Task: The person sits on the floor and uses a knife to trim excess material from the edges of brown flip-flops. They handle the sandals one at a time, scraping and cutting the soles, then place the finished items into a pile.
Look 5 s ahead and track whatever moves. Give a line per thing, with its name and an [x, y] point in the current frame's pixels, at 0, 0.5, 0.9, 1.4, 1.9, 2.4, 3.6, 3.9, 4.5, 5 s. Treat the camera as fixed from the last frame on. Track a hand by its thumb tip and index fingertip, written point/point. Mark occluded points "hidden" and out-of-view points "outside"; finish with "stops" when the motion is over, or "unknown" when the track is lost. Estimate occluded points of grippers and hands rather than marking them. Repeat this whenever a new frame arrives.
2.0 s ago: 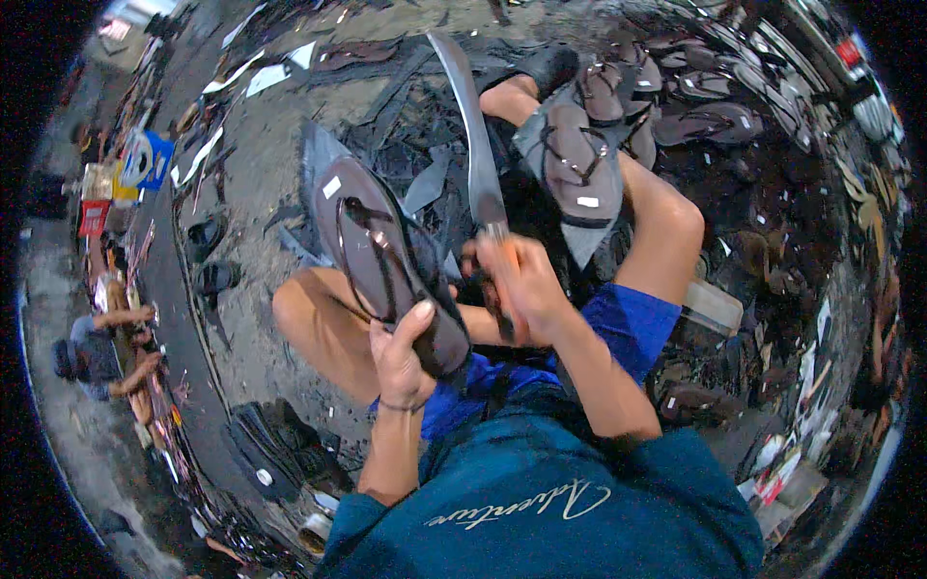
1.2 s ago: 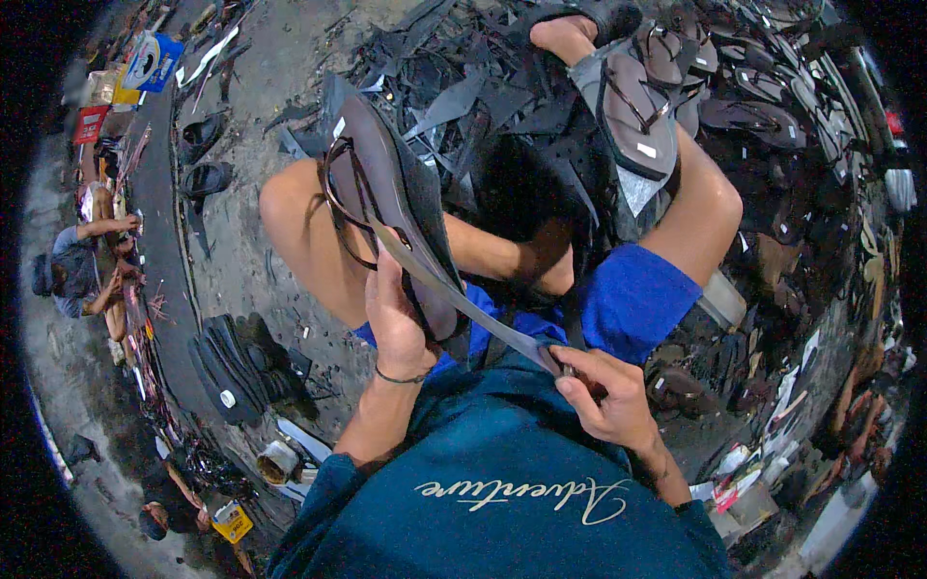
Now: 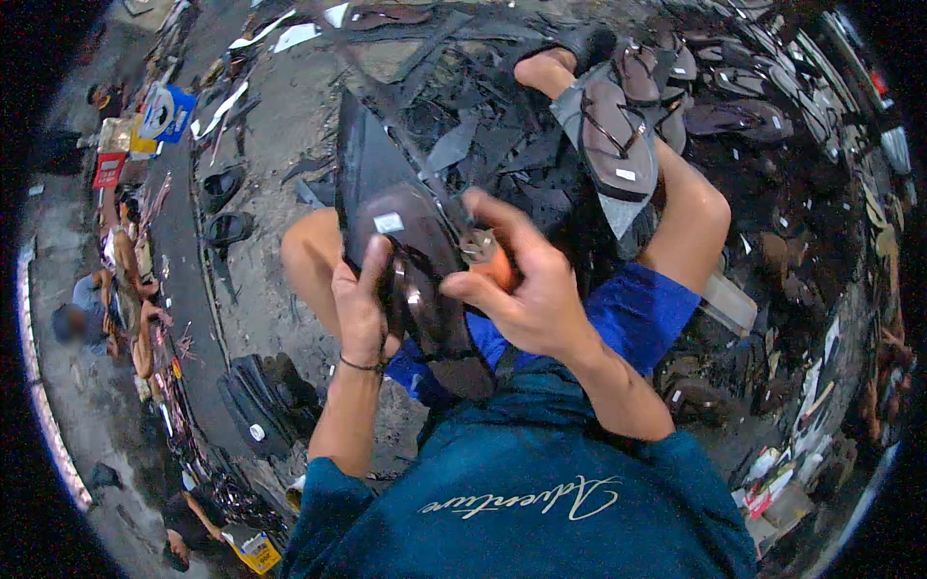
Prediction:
long knife with orange handle: [432, 185] [423, 326] [495, 235] [495, 397] [430, 382] [425, 228] [445, 312] [412, 270] [404, 178] [460, 278]
brown flip-flop: [420, 289] [383, 346] [372, 316] [413, 404] [459, 421] [391, 312] [402, 315] [404, 311] [430, 329] [387, 369]
left hand: [364, 241]/[378, 221] [330, 312]/[340, 284] [316, 266]/[324, 241] [400, 400]/[384, 334] [462, 441]/[448, 369] [433, 376]/[436, 334] [399, 338]/[419, 314] [390, 337]/[427, 332] [455, 382]/[436, 340] [327, 290]/[362, 280]
right hand: [469, 262]/[480, 211] [510, 372]/[510, 338] [495, 227]/[486, 199] [603, 415]/[597, 381] [541, 408]/[532, 379] [509, 343]/[516, 273] [509, 358]/[506, 332] [479, 316]/[474, 290] [417, 229]/[430, 239] [548, 341]/[548, 301]

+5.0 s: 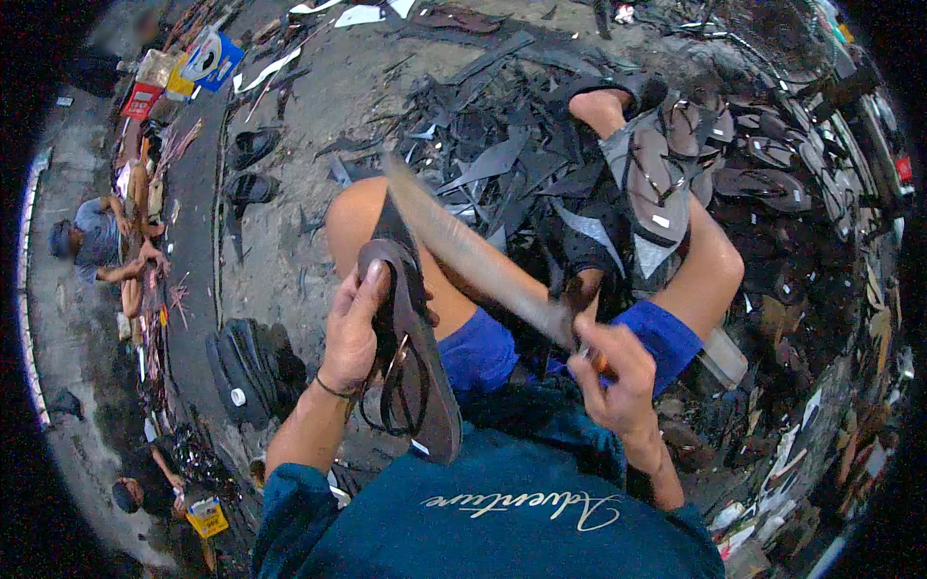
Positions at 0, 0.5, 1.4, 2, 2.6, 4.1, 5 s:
long knife with orange handle: [500, 282] [468, 334] [538, 270] [515, 259] [801, 332] [549, 139] [509, 281]
brown flip-flop: [413, 355] [435, 388] [446, 271] [467, 280] [842, 255] hidden hidden
brown flip-flop: [655, 185] [655, 185] [655, 185] [655, 185] [655, 185] [513, 263] [424, 334]
left hand: [372, 265]/[405, 264] [417, 324]/[439, 313] [434, 290]/[471, 268] [473, 295]/[491, 286] [648, 196]/[614, 178] [493, 342]/[483, 311] [419, 286]/[425, 246]
right hand: [569, 356]/[579, 318] [558, 388]/[564, 348] [560, 332]/[563, 270] [546, 336]/[551, 315] [813, 318]/[800, 301] [556, 173]/[555, 188] [580, 353]/[586, 323]

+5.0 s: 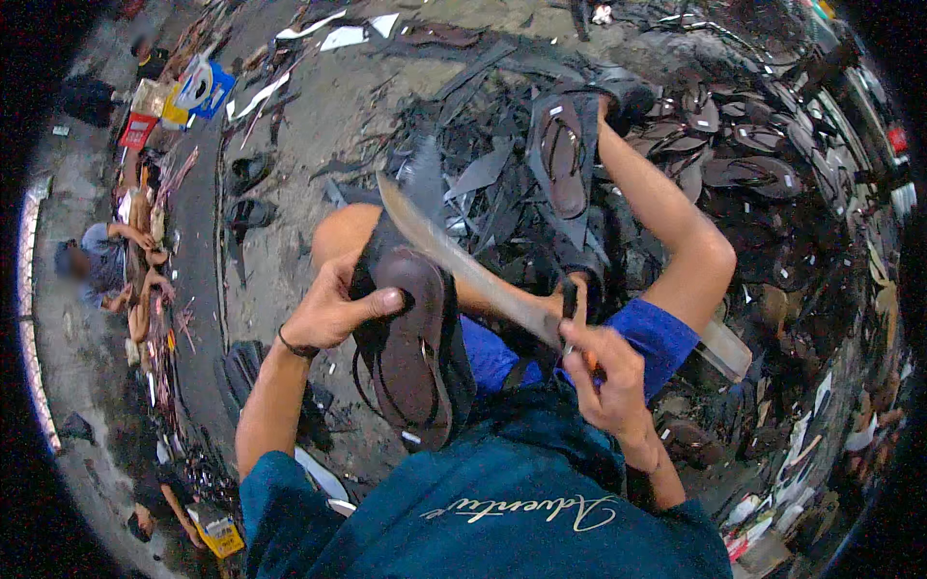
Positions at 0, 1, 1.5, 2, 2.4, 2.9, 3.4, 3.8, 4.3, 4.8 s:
long knife with orange handle: [492, 289] [477, 309] [511, 188] [536, 216] [545, 281] [537, 335] [478, 316] [493, 270] [523, 280] [458, 350]
brown flip-flop: [410, 345] [444, 380] [466, 251] [453, 280] [446, 224] [450, 254] [438, 284] [443, 297] [470, 334] [429, 372]
left hand: [403, 299]/[409, 261] [444, 352]/[447, 293] [454, 252]/[485, 227] [483, 315]/[495, 303] [490, 244]/[500, 235] [444, 257]/[465, 244] [432, 299]/[456, 286] [446, 324]/[467, 331] [425, 269]/[422, 249] [358, 289]/[367, 268]
right hand: [568, 355]/[570, 325] [532, 341]/[529, 298] [555, 311]/[576, 276] [538, 299]/[531, 297] [547, 300]/[566, 261] [578, 404]/[587, 377] [520, 364]/[524, 341] [495, 266]/[496, 257] [529, 312]/[532, 282] [535, 404]/[538, 373]

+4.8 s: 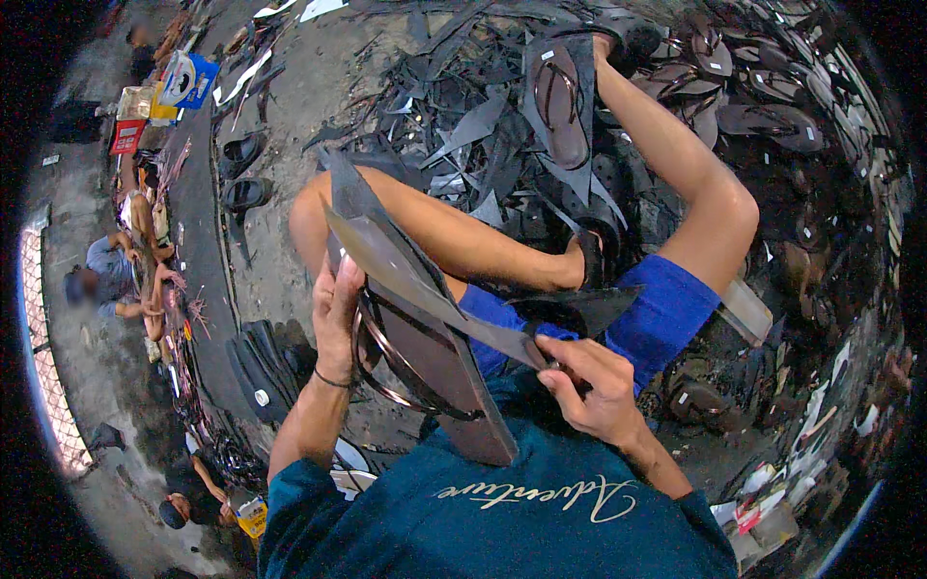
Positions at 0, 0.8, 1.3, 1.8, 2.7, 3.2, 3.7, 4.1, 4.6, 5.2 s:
long knife with orange handle: [456, 318] [481, 332] [422, 320] [658, 267] [445, 254] [431, 248] [427, 147] [446, 189] [431, 193] [706, 147]
brown flip-flop: [420, 347] [393, 362] [447, 398] [358, 171] [409, 248] [410, 261] [423, 272] [406, 316] [425, 333] hidden
brown flip-flop: [559, 104] [559, 104] [559, 104] [559, 104] [559, 104] [559, 104] [559, 104] [559, 104] [559, 104] [562, 80]
left hand: [343, 261]/[355, 237] [375, 314]/[375, 258] [470, 393]/[478, 344] [392, 192]/[372, 171] [414, 293]/[433, 277] [404, 304]/[431, 293] [427, 325]/[444, 310] [358, 253]/[382, 228] [371, 240]/[396, 232] [570, 102]/[553, 104]
right hand: [542, 375]/[543, 341] [579, 372]/[577, 337] [541, 356]/[530, 322] [653, 283]/[653, 250] [503, 315]/[509, 290] [492, 298]/[494, 282] [425, 161]/[434, 160] [514, 279]/[515, 243] [496, 293]/[495, 265] [665, 182]/[659, 172]

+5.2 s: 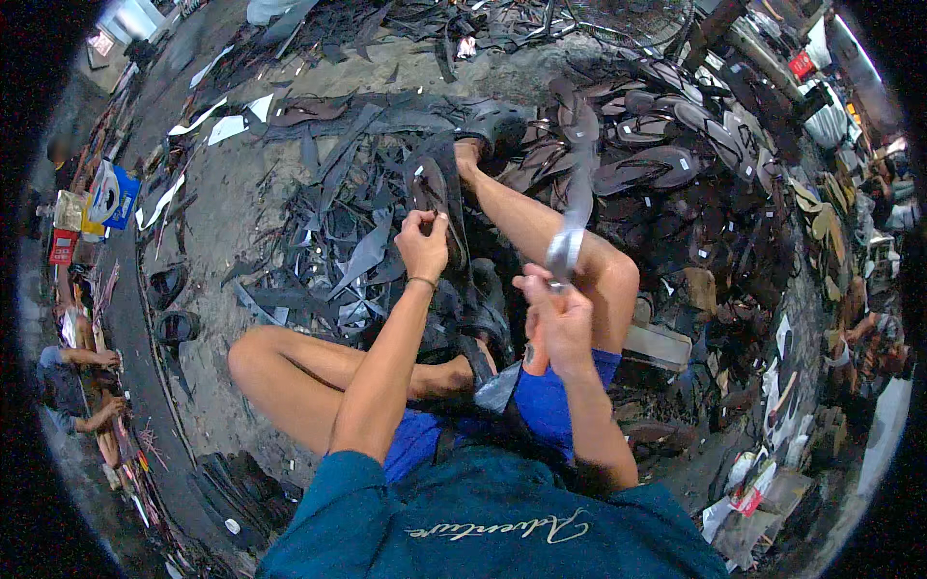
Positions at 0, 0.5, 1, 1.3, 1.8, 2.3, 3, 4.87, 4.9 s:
long knife with orange handle: [571, 232] [493, 228] [428, 352] [413, 418] [358, 386] [327, 272] [442, 349] [450, 223] [455, 219]
brown flip-flop: [435, 200] [415, 233] [322, 301] [301, 354] [318, 365] [311, 373] [353, 402] [323, 351] [325, 338]
left hand: [446, 216]/[432, 220] [406, 275]/[394, 271] [347, 329]/[371, 326] [313, 384]/[333, 365] [320, 390]/[351, 390] [320, 399]/[356, 404] [275, 346]/[275, 337] [320, 351]/[340, 318] [315, 330]/[337, 298]
right hand: [535, 280]/[533, 267] [451, 318]/[465, 305] [423, 367]/[428, 332] [491, 452]/[480, 428] [425, 423]/[419, 400] [340, 290]/[336, 271] [431, 371]/[432, 330] [420, 338]/[430, 313] [442, 327]/[450, 300]

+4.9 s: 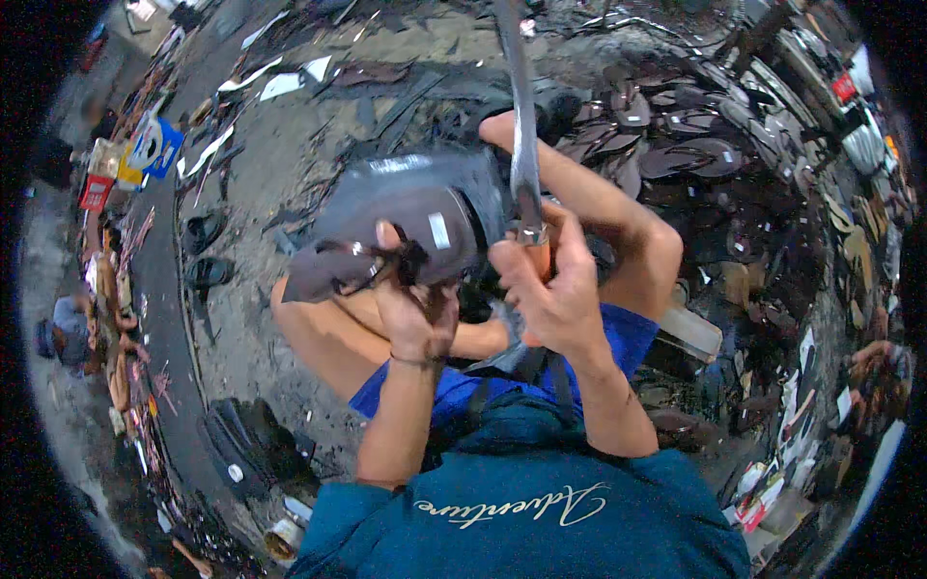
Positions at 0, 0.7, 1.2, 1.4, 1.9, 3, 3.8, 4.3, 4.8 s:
long knife with orange handle: [524, 152] [506, 264] [515, 299] [516, 384] [432, 342] [400, 238] [434, 396] [405, 373] [358, 322]
brown flip-flop: [384, 249] [415, 239] [414, 317] [411, 322] [396, 351] [424, 386] [384, 421] [404, 423] [365, 370]
left hand: [370, 247]/[395, 222] [413, 237]/[421, 215] [403, 315]/[438, 302] [399, 319]/[433, 306] [396, 372]/[418, 353] [387, 372]/[399, 339] [312, 341]/[354, 343] [392, 383]/[406, 367] [401, 388]/[382, 330]
right hand: [502, 252]/[510, 231] [547, 335]/[555, 308] [562, 356]/[564, 333] [570, 436]/[574, 412] [482, 384]/[482, 364] [421, 317]/[430, 299] [508, 422]/[508, 396] [520, 398]/[506, 359] [478, 363]/[467, 277]

